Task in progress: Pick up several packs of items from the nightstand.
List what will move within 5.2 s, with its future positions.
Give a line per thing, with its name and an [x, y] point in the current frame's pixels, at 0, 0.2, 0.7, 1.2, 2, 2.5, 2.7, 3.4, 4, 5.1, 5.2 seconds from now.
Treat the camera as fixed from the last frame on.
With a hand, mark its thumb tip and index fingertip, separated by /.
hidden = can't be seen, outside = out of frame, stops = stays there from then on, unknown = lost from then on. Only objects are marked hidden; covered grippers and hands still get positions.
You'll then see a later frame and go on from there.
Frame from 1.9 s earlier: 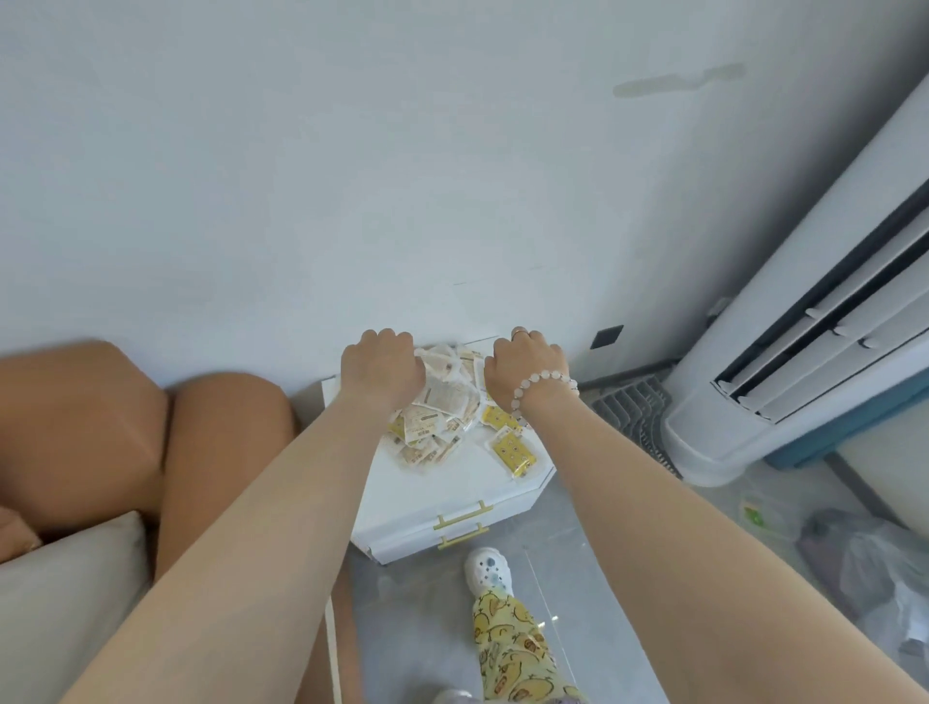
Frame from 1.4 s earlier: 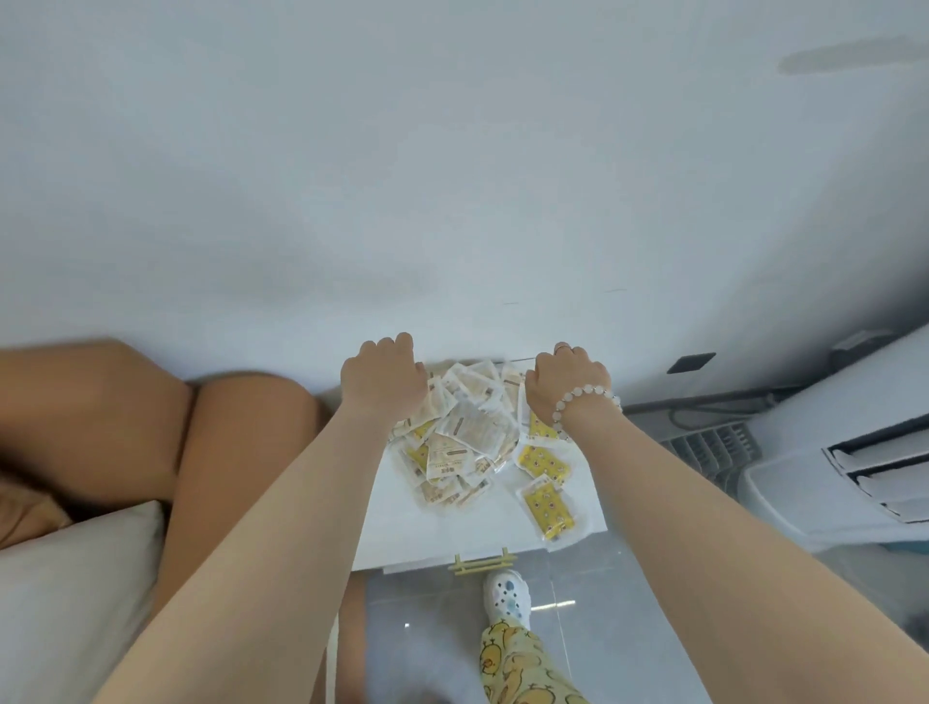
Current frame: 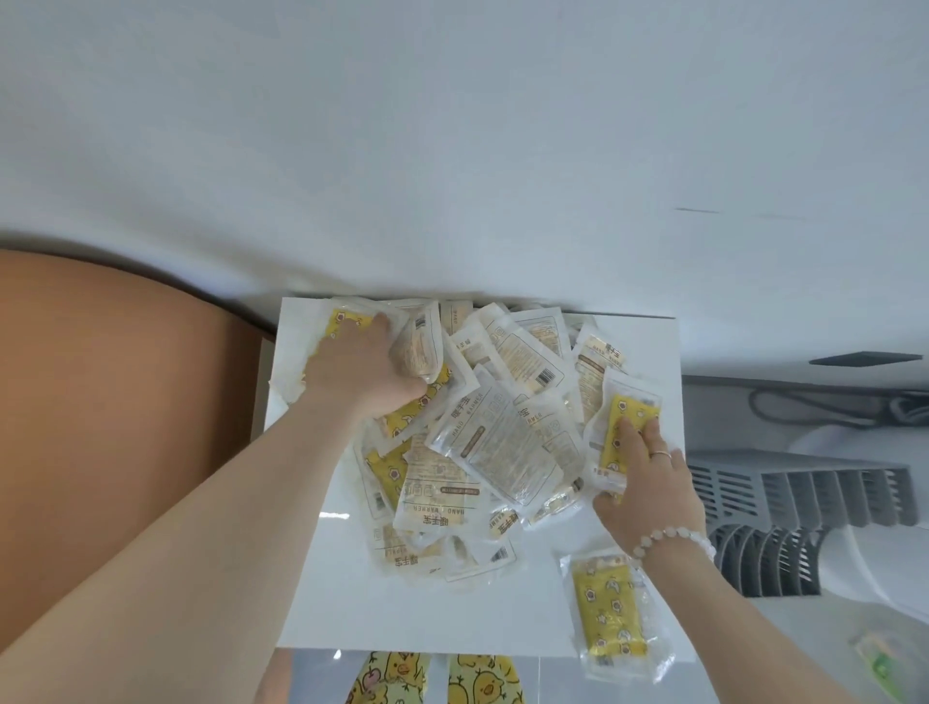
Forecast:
bunch of packs, yellow front on top: [348, 334] [356, 335] [332, 364] [402, 378] outside hidden hidden hidden hidden hidden hidden
bunch of white and yellow packs: [627, 431] [624, 436] [623, 438] [632, 475] hidden hidden hidden hidden hidden hidden hidden
left hand: [417, 384]/[382, 319] [417, 375]/[384, 303] [372, 370]/[384, 347] [409, 389]/[377, 409] unknown
right hand: [593, 486]/[625, 409] [601, 485]/[628, 414] [618, 472]/[629, 420] [624, 500]/[633, 488] unknown

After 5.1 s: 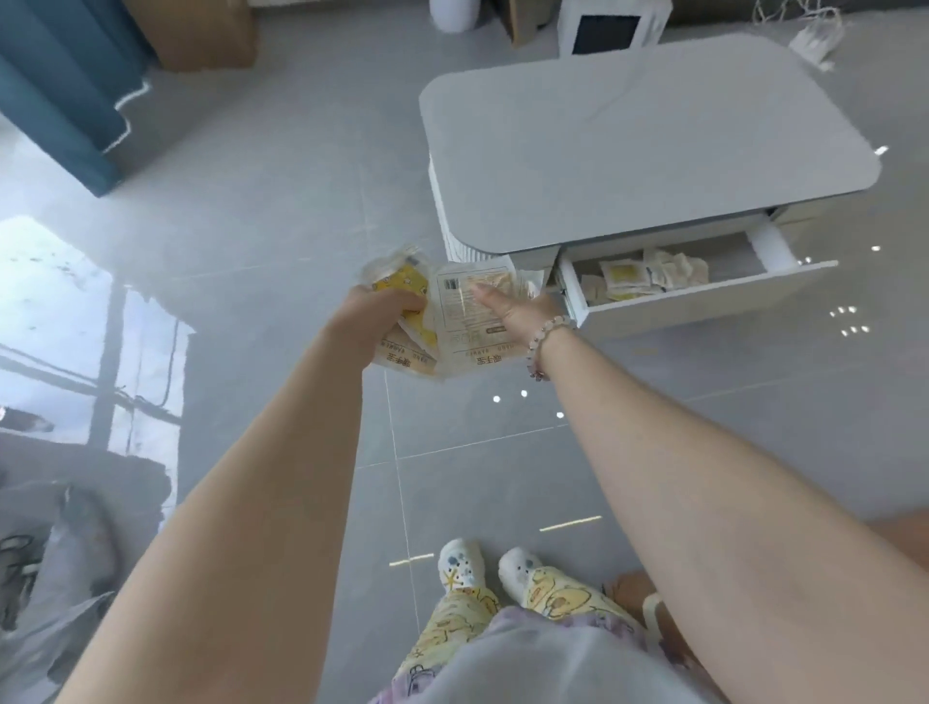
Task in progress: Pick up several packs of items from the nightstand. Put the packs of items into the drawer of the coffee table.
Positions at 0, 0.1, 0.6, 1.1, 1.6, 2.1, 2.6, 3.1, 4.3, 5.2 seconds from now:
bunch of packs, yellow front on top: [405, 309] [451, 297] [686, 231] [826, 180] [891, 154] [860, 84] [781, 171] [695, 242] [703, 230] [703, 230]
bunch of white and yellow packs: [479, 316] [521, 311] [755, 265] [891, 213] outside [885, 128] [792, 216] [709, 260] [711, 252] [871, 78]
left hand: [425, 304]/[423, 303] [466, 298]/[464, 296] [684, 244]/[666, 242] [805, 206]/[782, 206] [869, 180]/[842, 184] [841, 118]/[817, 126] [766, 205]/[750, 210] [692, 258]/[666, 262] [689, 256]/[665, 247] outside
right hand: [470, 275]/[520, 289] [513, 271]/[563, 287] [742, 236]/[738, 272] [872, 190]/[847, 238] outside/[906, 231] [899, 102]/[891, 165] [799, 186]/[814, 223] [709, 247]/[718, 261] [717, 249]/[733, 242] outside

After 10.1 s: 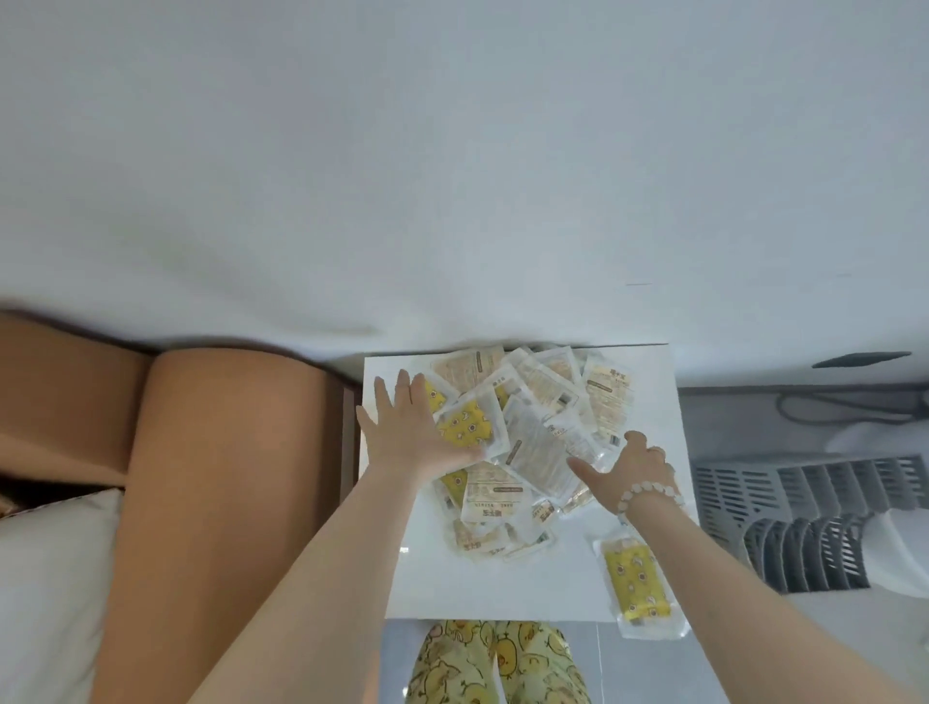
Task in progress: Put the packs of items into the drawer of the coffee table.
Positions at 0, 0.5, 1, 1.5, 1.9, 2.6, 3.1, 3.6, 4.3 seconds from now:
bunch of clear packs with orange print: [466, 425] [462, 423] [464, 418] [469, 418] [464, 409] [461, 420] [439, 397] [593, 257] hidden
bunch of clear packs with grey printed backs: [549, 454] [548, 449] [542, 446] [537, 445] [541, 445] [562, 444] [567, 421] [798, 345] hidden
left hand: [485, 448]/[417, 365] [493, 454]/[418, 389] [477, 438]/[455, 390] [442, 438]/[458, 387] [443, 430]/[455, 391] [442, 440]/[454, 408] [440, 420]/[460, 387] [596, 295]/[619, 258] unknown
right hand: [569, 456]/[629, 436] [537, 447]/[602, 456] [529, 442]/[597, 444] [515, 443]/[560, 455] [532, 444]/[559, 448] [556, 449]/[599, 451] [552, 422]/[589, 439] [772, 310]/[760, 357] unknown

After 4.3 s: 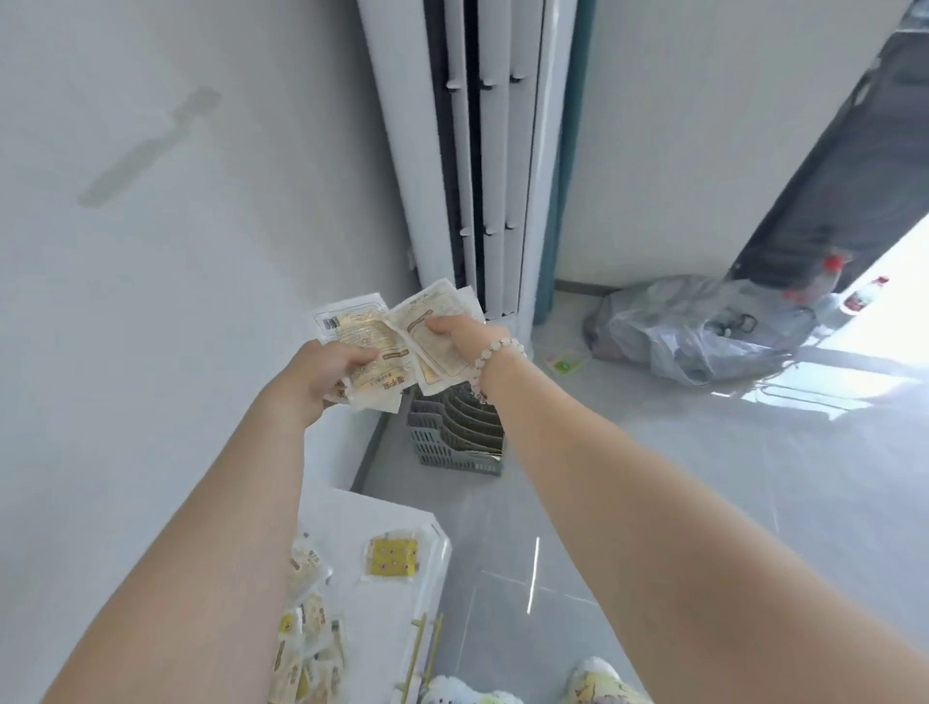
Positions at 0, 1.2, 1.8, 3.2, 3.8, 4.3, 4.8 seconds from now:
bunch of clear packs with orange print: [367, 351] outside outside hidden hidden hidden hidden
bunch of clear packs with grey printed backs: [438, 334] outside hidden hidden hidden hidden hidden
left hand: [375, 358]/[379, 349] outside outside unknown
right hand: [419, 320]/[445, 341] outside unknown

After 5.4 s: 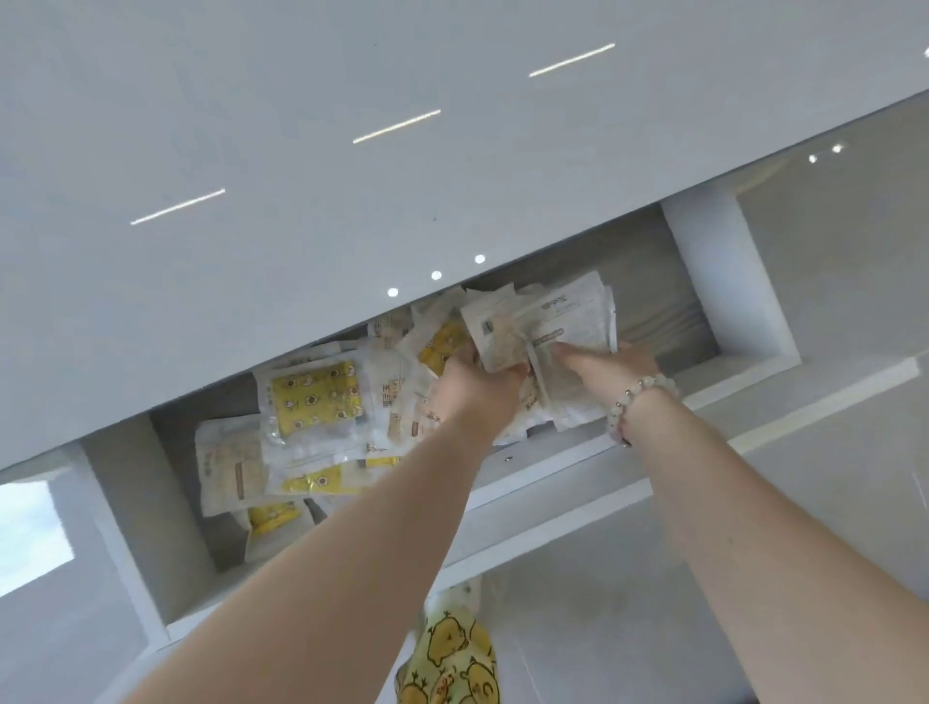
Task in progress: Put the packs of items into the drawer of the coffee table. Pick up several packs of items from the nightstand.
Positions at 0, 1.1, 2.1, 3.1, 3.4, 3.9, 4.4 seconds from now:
bunch of clear packs with grey printed backs: [569, 345] [581, 316] hidden hidden hidden hidden hidden
left hand: [521, 357]/[498, 346] [446, 377]/[440, 364] unknown
right hand: [548, 333]/[591, 350] [572, 350]/[587, 315] unknown

